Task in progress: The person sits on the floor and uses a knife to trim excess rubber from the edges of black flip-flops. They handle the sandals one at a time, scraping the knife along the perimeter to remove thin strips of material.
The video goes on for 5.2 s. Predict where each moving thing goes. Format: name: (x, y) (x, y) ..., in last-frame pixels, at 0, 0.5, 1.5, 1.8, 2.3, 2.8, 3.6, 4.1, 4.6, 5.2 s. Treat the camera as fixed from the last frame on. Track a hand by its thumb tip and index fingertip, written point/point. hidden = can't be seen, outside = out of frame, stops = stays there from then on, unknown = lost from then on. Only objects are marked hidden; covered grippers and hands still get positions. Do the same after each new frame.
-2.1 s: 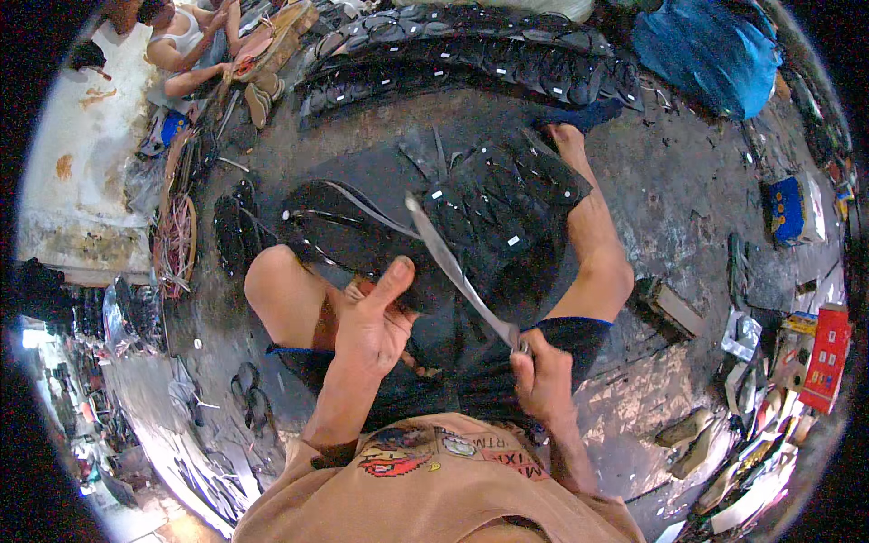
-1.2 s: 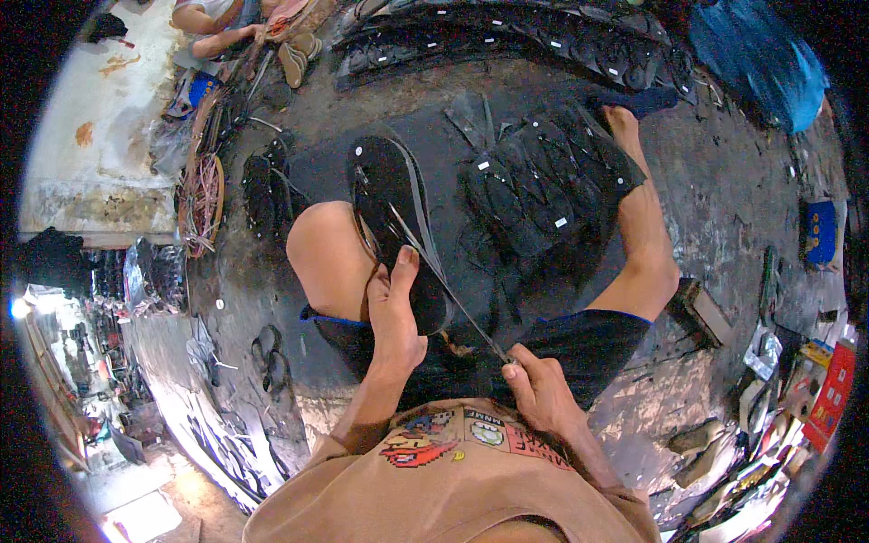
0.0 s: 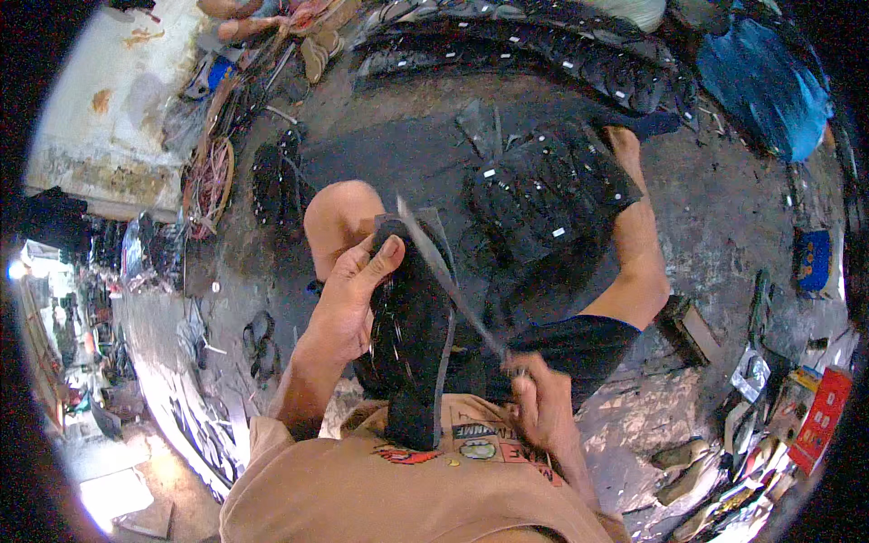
long knife: (459, 299) (421, 250) (526, 201) (525, 284) (442, 242) (431, 273) (572, 214) (722, 336) (566, 298) (524, 252)
black flip-flop with round sticker: (411, 333) (415, 349) (415, 197) (416, 232) (404, 269) (401, 268) (440, 265) (304, 168) stops
black flip-flop with rectangular sticker: (534, 206) (534, 206) (534, 206) (534, 206) (534, 206) (534, 206) (534, 206) (534, 206) (515, 188) (516, 186)
black flip-flop with round sticker: (565, 181) (565, 181) (565, 181) (565, 181) (565, 181) (565, 181) (565, 181) (565, 181) (551, 173) (543, 166)
black flip-flop with round sticker: (597, 166) (597, 166) (597, 166) (597, 166) (597, 166) (597, 166) (597, 166) (597, 166) (584, 159) (573, 152)
left hand: (394, 234)/(414, 237) (423, 266)/(425, 268) (440, 192)/(451, 182) (465, 245)/(449, 230) (455, 301)/(433, 261) (422, 300)/(420, 275) (438, 307)/(427, 273) (547, 236)/(516, 243) (488, 200)/(489, 216) (489, 201)/(492, 219)
right hand: (516, 376)/(509, 362) (487, 316)/(494, 307) (547, 306)/(540, 291) (554, 361)/(559, 354) (500, 301)/(503, 298) (493, 342)/(503, 340) (555, 233)/(533, 237) (680, 292)/(671, 293) (553, 307)/(554, 303) (524, 258)/(535, 279)

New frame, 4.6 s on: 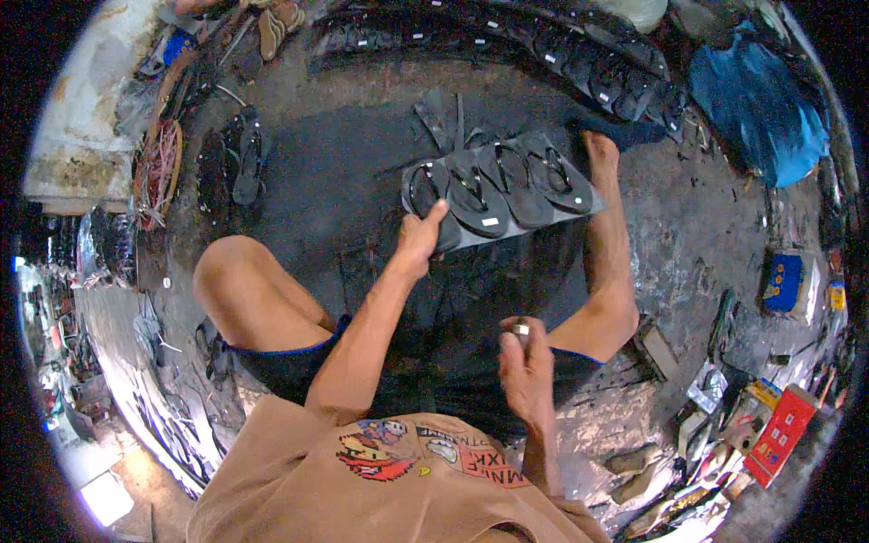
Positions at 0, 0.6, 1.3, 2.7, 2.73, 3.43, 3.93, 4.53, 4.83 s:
long knife: (521, 326) (479, 264) (449, 210) (496, 177) (509, 188) (381, 273) (557, 206) (478, 313) (414, 249)
black flip-flop with rectangular sticker: (426, 204) (431, 208) (425, 206) (392, 352) (383, 356) (362, 383) (295, 84) (366, 250) (375, 270)
black flip-flop with rectangular sticker: (474, 194) (475, 195) (469, 189) (504, 201) stops
black flip-flop with round sticker: (517, 185) (512, 183) (505, 176) (538, 181) stops
black flip-flop with round sticker: (557, 174) (553, 172) (542, 159) (574, 168) stops
left hand: (444, 203)/(444, 218) (443, 208)/(447, 226) (436, 209)/(444, 231) (374, 276)/(375, 247) (365, 282)/(369, 256) (375, 323)/(373, 304) (272, 234)/(284, 205) (443, 316)/(432, 285) (429, 359)/(414, 305)
right hand: (506, 336)/(507, 329) (479, 273)/(490, 294) (471, 252)/(479, 241) (434, 287)/(459, 249) (446, 308)/(466, 267) (451, 348)/(455, 332) (546, 260)/(520, 253) (494, 390)/(506, 386) (464, 332)/(472, 328)

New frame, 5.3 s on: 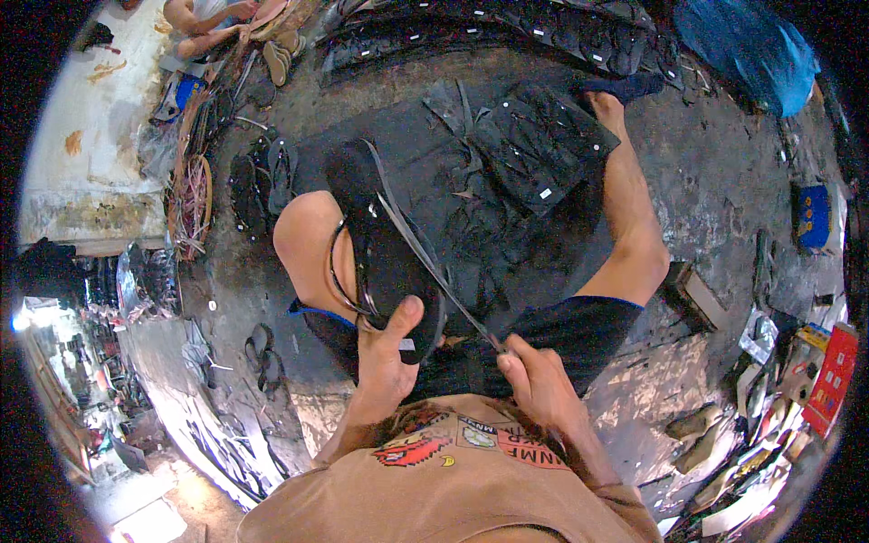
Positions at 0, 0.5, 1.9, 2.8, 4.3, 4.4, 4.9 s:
long knife: (445, 289) (440, 101) (358, 240) (527, 200) (664, 361) (639, 343) (504, 250)
black flip-flop with rectangular sticker: (387, 251) (405, 248) (399, 334) (405, 165) (287, 162) stops
black flip-flop with rectangular sticker: (516, 166) (516, 166) (516, 166) (516, 166) (523, 145) (501, 143) (446, 178)
black flip-flop with round sticker: (546, 143) (546, 143) (546, 143) (546, 143) (551, 136) (532, 136) (493, 172)
black flip-flop with round sticker: (577, 125) (577, 125) (577, 125) (577, 125) (582, 122) (564, 126) (529, 149)
left hand: (409, 299)/(410, 282) (434, 321)/(421, 292) (402, 264)/(406, 243) (428, 178)/(443, 169) (521, 163)/(476, 186) (520, 160)/(476, 168) (468, 198)/(460, 205)
right hand: (494, 355)/(501, 352) (438, 167)/(437, 182) (439, 238)/(428, 204) (532, 263)/(524, 227) (680, 301)/(675, 297) (662, 305)/(660, 299) (509, 287)/(522, 299)

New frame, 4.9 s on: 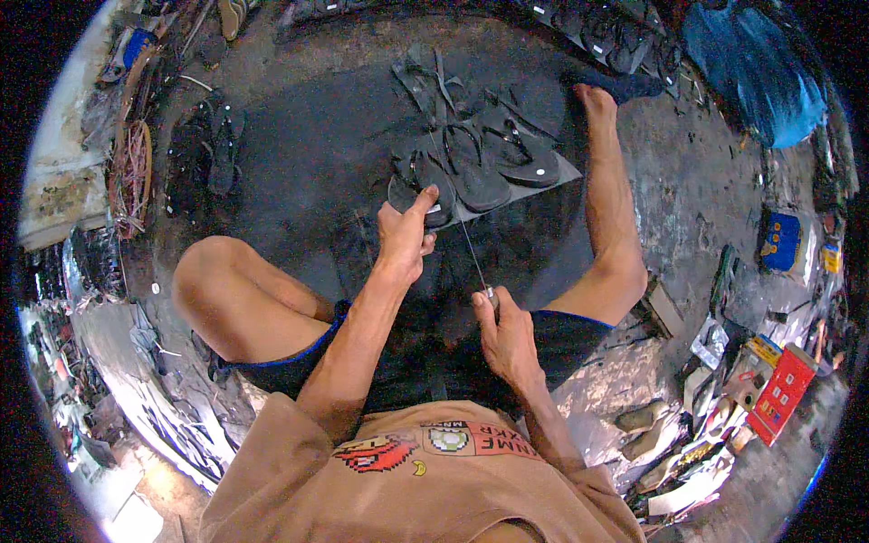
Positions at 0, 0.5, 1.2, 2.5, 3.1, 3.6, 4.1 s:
long knife: (472, 252) (480, 230) (451, 112) (332, 242) (534, 86) (457, 251) (371, 217)
black flip-flop with rectangular sticker: (424, 190) (431, 196) (379, 212) (368, 344) (329, 98) (349, 191) (337, 214)
black flip-flop with round sticker: (471, 168) (471, 169) (460, 189) stops
black flip-flop with round sticker: (520, 149) (514, 144) (540, 209) stops
left hand: (436, 191)/(425, 196) (439, 198)/(425, 202) (392, 270)/(368, 236) (376, 301)/(376, 259) (385, 202)/(382, 166) (391, 248)/(384, 216) (381, 290)/(374, 254)
right hand: (477, 296)/(488, 305) (473, 236)/(491, 235) (429, 136)/(428, 145) (462, 276)/(452, 231) (530, 246)/(530, 168) (496, 340)/(503, 325) (441, 287)/(447, 277)

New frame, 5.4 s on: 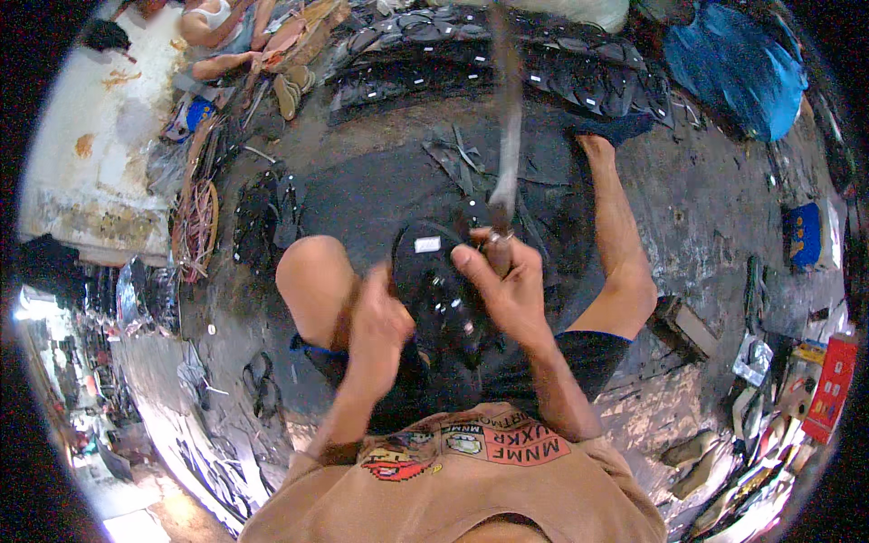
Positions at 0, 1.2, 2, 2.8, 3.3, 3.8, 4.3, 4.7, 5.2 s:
long knife: (506, 170) (358, 266) (488, 321) (424, 281) (522, 258) (629, 275) (568, 303) (508, 272) (511, 266)
black flip-flop with rectangular sticker: (441, 305) (417, 371) (379, 253) (392, 279) (411, 277) (296, 211) stops
black flip-flop with round sticker: (483, 241) (483, 241) (483, 241) (483, 241) (483, 241) (483, 241) (450, 231) (461, 224) (459, 223)
black flip-flop with round sticker: (523, 234) (523, 234) (523, 234) (523, 234) (523, 234) (523, 234) (492, 216) (500, 209) (504, 212)
left hand: (425, 300)/(419, 269) (415, 307)/(425, 300) (414, 270)/(416, 259) (433, 345)/(411, 301) (419, 343)/(413, 309) (517, 266)/(472, 265) (472, 236)/(464, 244) (469, 231)/(471, 248) (480, 239)/(483, 247)
right hand: (461, 250)/(470, 238) (438, 281)/(432, 263) (516, 393)/(520, 385) (482, 329)/(494, 325) (513, 252)/(500, 266) (644, 259)/(613, 267) (551, 306)/(549, 303) (519, 310)/(529, 322) (513, 282)/(532, 286)

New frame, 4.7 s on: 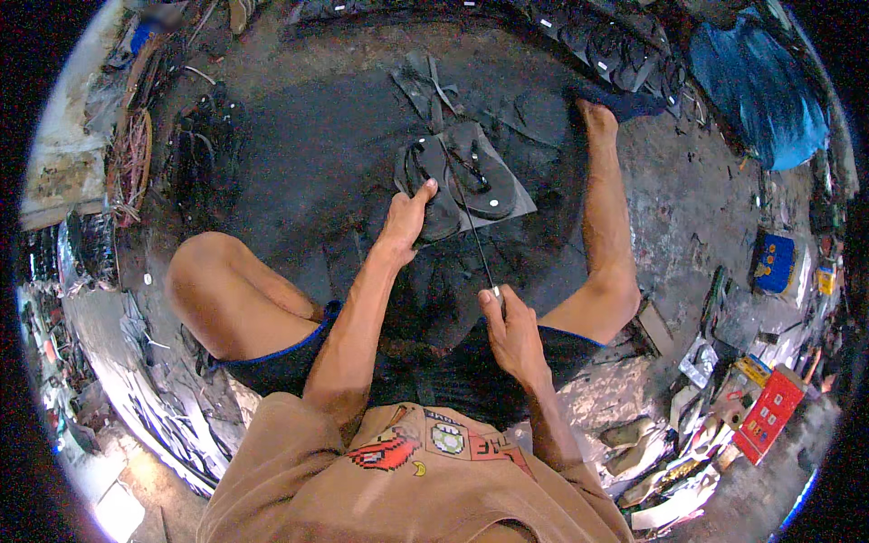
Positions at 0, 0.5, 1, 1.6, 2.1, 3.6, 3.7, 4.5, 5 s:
long knife: (477, 244) (475, 227) (448, 167) (433, 123) (549, 113) (515, 359) (502, 359) (361, 220) (386, 283)
black flip-flop with round sticker: (430, 187) (427, 185) (423, 182) (446, 186) (493, 419) hidden hidden (348, 400) (340, 432)
black flip-flop with round sticker: (481, 171) (481, 171) (478, 163) (490, 161) hidden (503, 216) stops
left hand: (433, 184)/(431, 200) (445, 195)/(446, 202) (442, 186)/(445, 201) (437, 189)/(437, 205) (413, 321)/(390, 271) (350, 269)/(350, 250) (358, 272)/(360, 255) (381, 336)/(363, 283) (364, 345)/(353, 313)
right hand: (486, 294)/(494, 304) (476, 247)/(496, 252) (470, 202)/(474, 184) (444, 155)/(454, 158) (455, 188)/(455, 177) (535, 343)/(514, 329) (518, 370)/(501, 353) (417, 310)/(430, 296) (438, 367)/(443, 352)

